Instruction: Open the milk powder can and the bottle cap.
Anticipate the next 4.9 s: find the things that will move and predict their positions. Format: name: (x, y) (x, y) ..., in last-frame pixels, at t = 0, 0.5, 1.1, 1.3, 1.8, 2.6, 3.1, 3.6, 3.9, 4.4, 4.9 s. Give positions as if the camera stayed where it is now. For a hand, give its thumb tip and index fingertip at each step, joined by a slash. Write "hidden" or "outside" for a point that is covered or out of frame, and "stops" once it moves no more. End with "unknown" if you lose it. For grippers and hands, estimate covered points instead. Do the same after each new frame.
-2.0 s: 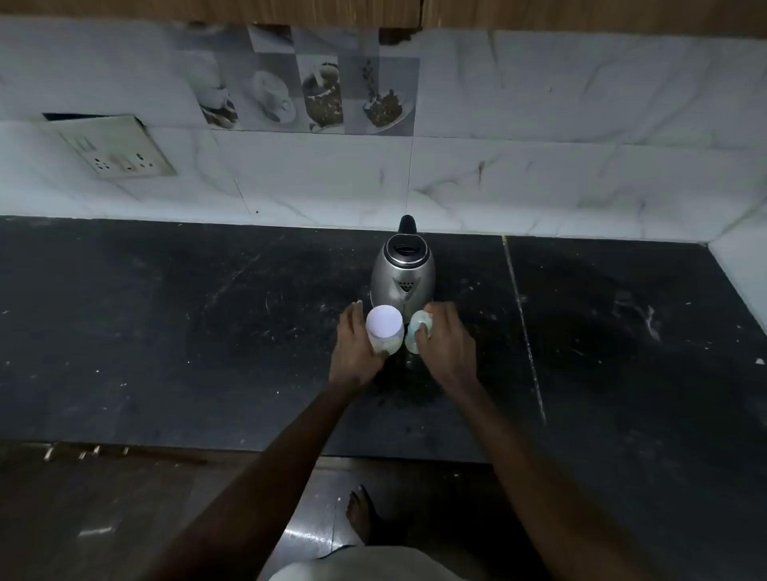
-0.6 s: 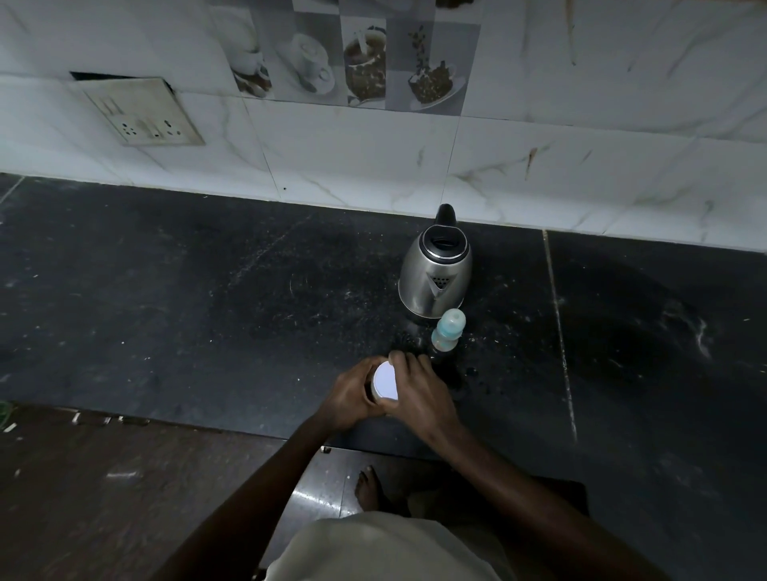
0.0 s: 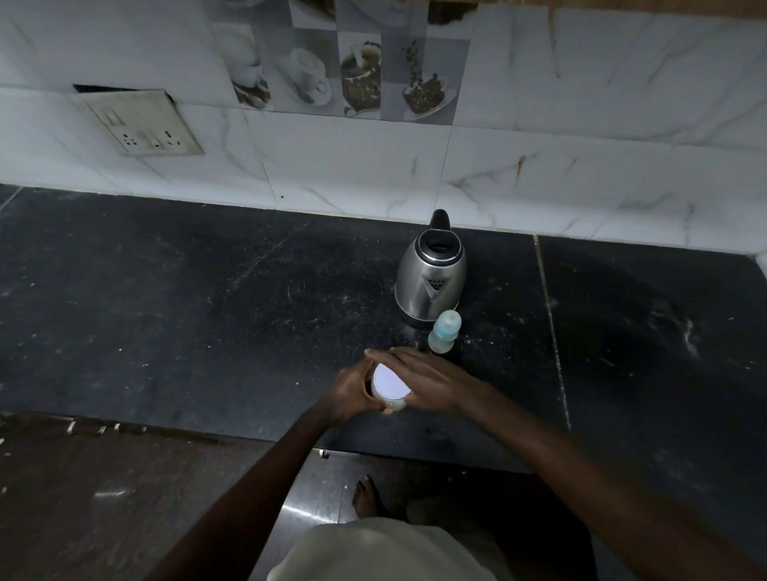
lavender jar lid: (391, 380) (392, 386) (363, 353) (338, 343) (345, 375) stops
clear baby bottle: (441, 341) (441, 341) (441, 341) (440, 341) (438, 340) (451, 393) (451, 397) stops
clear bottle cap: (449, 321) (449, 321) (449, 321) (449, 321) (446, 322) (452, 378) (455, 384) (499, 370) (481, 391) hidden hidden
teal nipple ring: (446, 331) (446, 331) (446, 331) (445, 331) (443, 331) (452, 385) (452, 390) (455, 382) stops
left hand: (386, 412)/(382, 363) (386, 413)/(387, 362) (376, 368)/(366, 338) (338, 361)/(341, 347) (327, 406)/(332, 368) (456, 409)/(440, 362) (461, 390)/(446, 367) (461, 399)/(441, 363) (459, 396)/(443, 363) (460, 391)/(447, 366) (457, 394)/(441, 363)
right hand: (396, 402)/(373, 350) (400, 382)/(378, 364) (368, 370)/(373, 334) (402, 338)/(410, 316) (443, 347)/(445, 306) (449, 389)/(453, 364) (458, 394)/(448, 376) (488, 388)/(495, 359) (474, 411)/(486, 369) (459, 392)/(465, 351) (455, 397)/(448, 375)

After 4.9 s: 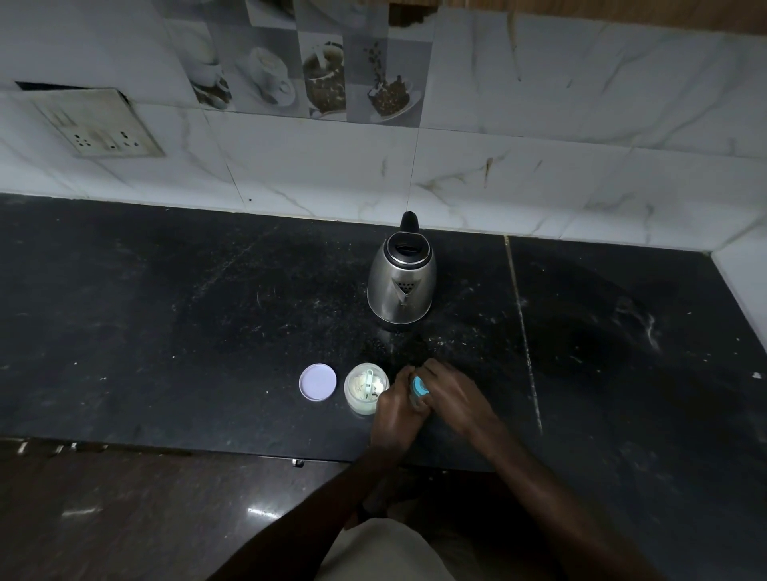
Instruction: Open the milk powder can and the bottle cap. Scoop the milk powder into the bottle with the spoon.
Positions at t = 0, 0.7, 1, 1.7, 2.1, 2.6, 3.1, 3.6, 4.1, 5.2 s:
milk powder jar: (366, 389) (366, 389) (366, 389) (366, 389) (366, 389) (365, 391) (364, 393) (370, 394) (378, 399) (377, 396)
teal nipple ring: (421, 386) (421, 387) (427, 386) (478, 395) stops
left hand: (428, 396)/(413, 366) (432, 394)/(414, 368) (433, 391)/(421, 371) (424, 412)/(419, 364) (416, 408)/(416, 350) (375, 414)/(341, 359) (374, 410)/(362, 372) (376, 414)/(369, 374) (379, 419)/(372, 379) (373, 410)/(370, 371)
right hand: (427, 400)/(420, 378) (431, 400)/(419, 380) (428, 382)/(415, 378) (472, 410)/(479, 386) (467, 409)/(475, 379) (385, 384)/(370, 373) (368, 386)/(367, 379) (382, 421)/(383, 420) (394, 411)/(394, 417) (393, 438)/(390, 428)

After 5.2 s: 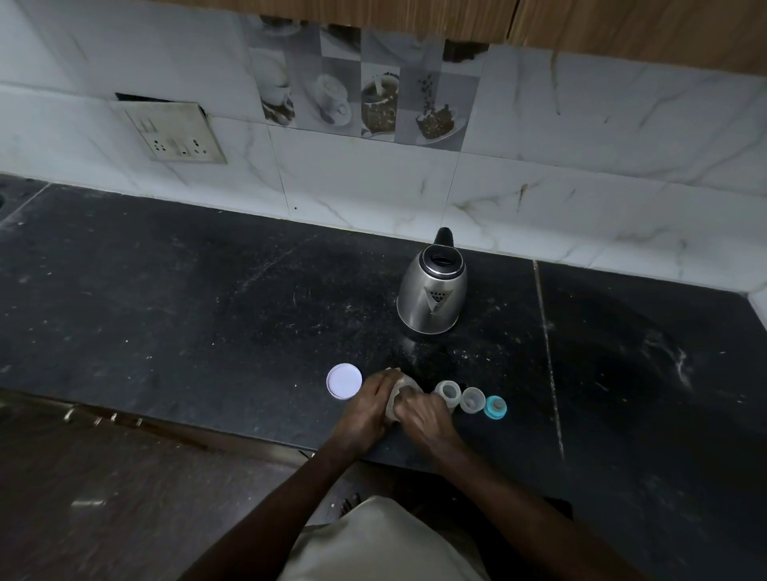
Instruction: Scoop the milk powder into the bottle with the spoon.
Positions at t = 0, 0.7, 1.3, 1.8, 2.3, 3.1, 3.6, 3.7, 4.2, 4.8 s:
milk powder jar: (401, 398) (399, 392) (404, 393) (397, 389) (388, 383) stops
small pale green spoon: hidden (402, 397) (404, 394) (406, 392) (455, 383) (454, 393) (454, 393) (453, 392) (470, 380) (396, 365)
left hand: (397, 411)/(397, 373) (401, 411)/(389, 367) (397, 411)/(402, 374) (393, 417)/(384, 365) (398, 413)/(370, 351) (450, 407)/(438, 352) (451, 407)/(437, 353) (449, 407)/(437, 353) (449, 393)/(439, 349) (350, 379)/(351, 340)
right hand: (414, 441)/(412, 430) (415, 406)/(410, 403) (404, 406)/(400, 413) (418, 402)/(415, 399) (467, 399)/(466, 394) (466, 434)/(465, 415) (467, 445)/(466, 412) (466, 443)/(465, 410) (479, 404)/(478, 391) (412, 375)/(409, 368)

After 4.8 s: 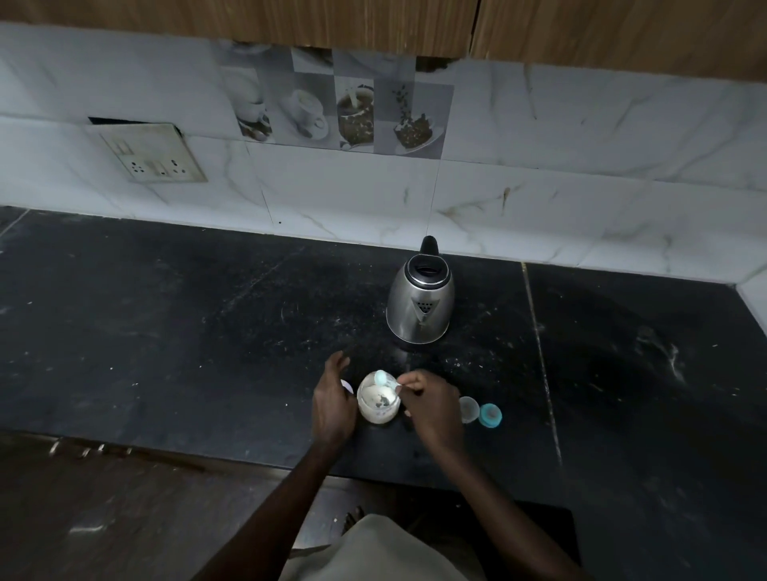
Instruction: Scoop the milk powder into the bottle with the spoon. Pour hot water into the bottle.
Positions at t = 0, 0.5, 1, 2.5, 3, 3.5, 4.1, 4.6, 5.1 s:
small pale green spoon: (385, 380) (369, 392) (378, 393) stops
steel electric kettle: (421, 298) (421, 298) (421, 298) (421, 298) (421, 298) (421, 298) (427, 295) (430, 313) (441, 326)
left hand: (340, 397)/(339, 356) (348, 414)/(334, 384) (355, 418)/(339, 380) (352, 419)/(341, 380) (423, 437)/(437, 391) (439, 425)/(444, 372) (428, 278)/(415, 279) (446, 340)/(419, 297) (451, 380)/(428, 318)
right hand: (401, 390)/(398, 383) (382, 431)/(381, 414) (428, 393)/(419, 379) (491, 446)/(495, 422) (489, 430)/(486, 401) (492, 420)/(492, 391) (416, 247)/(426, 261) (429, 302)/(436, 295) (441, 336)/(452, 316)

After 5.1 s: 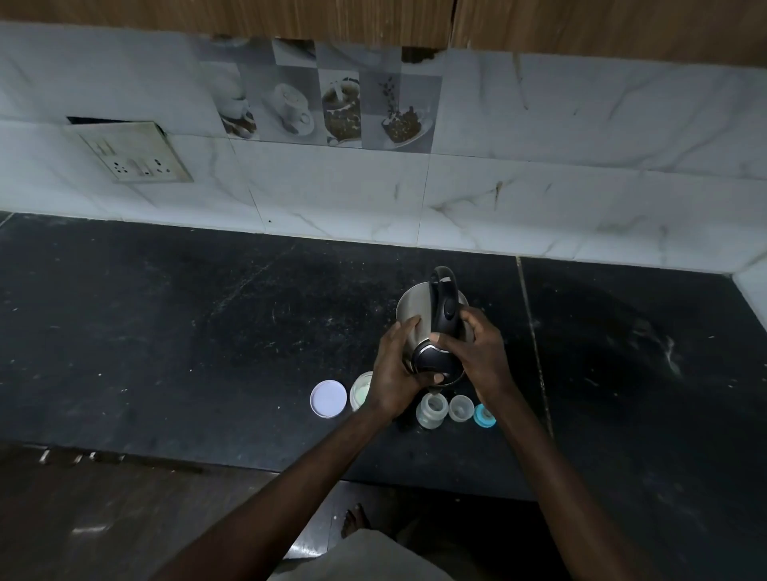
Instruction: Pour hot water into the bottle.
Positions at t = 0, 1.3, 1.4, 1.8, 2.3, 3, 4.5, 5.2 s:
steel electric kettle: (433, 326) (443, 328) (443, 327) (443, 326) (443, 328) (443, 330) (414, 298) (405, 307)
left hand: (443, 381)/(419, 318) (444, 390)/(420, 330) (445, 389)/(419, 330) (443, 389)/(419, 330) (444, 391)/(418, 332) (444, 392)/(417, 335) (410, 301)/(403, 270) (403, 274)/(398, 278)
right hand: (432, 336)/(443, 315) (434, 358)/(450, 327) (434, 358)/(451, 327) (434, 357)/(450, 329) (434, 360)/(449, 330) (430, 365)/(447, 333) (409, 268)/(414, 268) (422, 260)/(418, 272)

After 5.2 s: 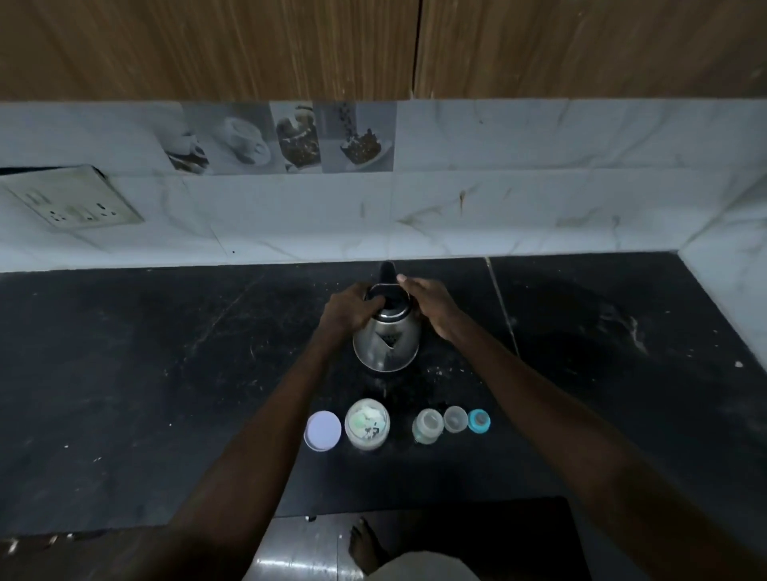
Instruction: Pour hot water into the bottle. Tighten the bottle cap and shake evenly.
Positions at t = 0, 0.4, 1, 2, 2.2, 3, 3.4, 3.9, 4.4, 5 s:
teal nipple ring: (478, 420) (478, 420) (474, 421) (493, 392) (451, 404) (430, 421) stops
steel electric kettle: (387, 326) (387, 322) (384, 315) stops
left hand: (383, 298)/(377, 300) (384, 296)/(380, 296) (386, 289)/(374, 275) (404, 311)/(377, 268) (430, 428)/(423, 386) (439, 429)/(427, 418) (439, 429)/(434, 419) (439, 429)/(430, 416) (444, 424)/(431, 413) (440, 430)/(429, 418)
right hand: (399, 280)/(396, 292) (486, 422)/(477, 392) (483, 432)/(469, 404) (493, 406)/(491, 379) (458, 417)/(442, 388) (434, 432)/(424, 405) (437, 434)/(417, 417) (433, 440)/(418, 420) (432, 429)/(425, 412) (435, 428)/(430, 420)

